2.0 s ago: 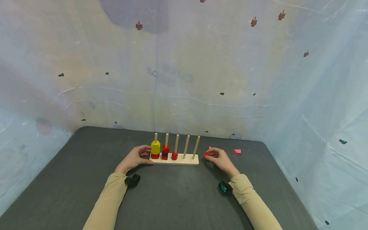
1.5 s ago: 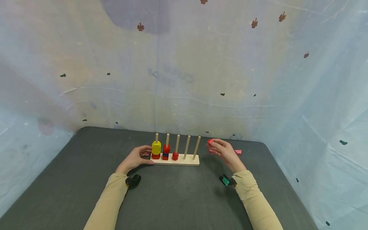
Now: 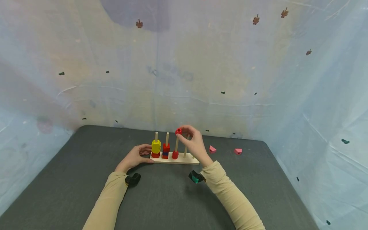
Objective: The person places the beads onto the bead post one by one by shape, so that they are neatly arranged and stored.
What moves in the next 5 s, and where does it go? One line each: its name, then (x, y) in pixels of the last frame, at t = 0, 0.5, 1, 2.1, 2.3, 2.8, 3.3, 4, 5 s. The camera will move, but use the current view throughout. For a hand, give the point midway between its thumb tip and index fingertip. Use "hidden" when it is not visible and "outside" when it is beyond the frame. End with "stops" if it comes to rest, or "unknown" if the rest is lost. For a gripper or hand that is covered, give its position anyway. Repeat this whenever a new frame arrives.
small red bead: (178, 132) (179, 136) (178, 139) (176, 150) stops
right hand: (175, 132) (175, 137) (175, 140) (174, 150) (178, 150) (190, 154) (208, 153) (210, 149) (206, 153)

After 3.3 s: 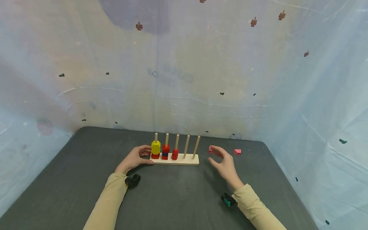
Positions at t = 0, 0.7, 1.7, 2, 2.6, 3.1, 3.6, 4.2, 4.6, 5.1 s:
pink triangular bead: (211, 150) (212, 150) (208, 154) (209, 153) (210, 153) (209, 148) (207, 129) (191, 132) (188, 134) (186, 139)
right hand: (207, 153) (210, 150) (206, 153) (207, 152) (208, 155) (208, 149) (205, 130) (190, 133) (186, 135) (186, 141)

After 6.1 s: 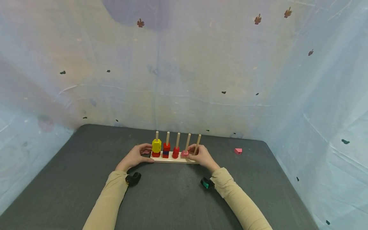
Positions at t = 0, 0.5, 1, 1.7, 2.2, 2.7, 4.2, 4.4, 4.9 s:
pink triangular bead: (239, 151) (239, 151) (239, 151) (239, 151) (239, 151) (233, 157) (226, 145) (222, 137) (202, 132)
right hand: (185, 154) (185, 156) (204, 150) (235, 148) (236, 151) (230, 155) (225, 146) (220, 138) (200, 132)

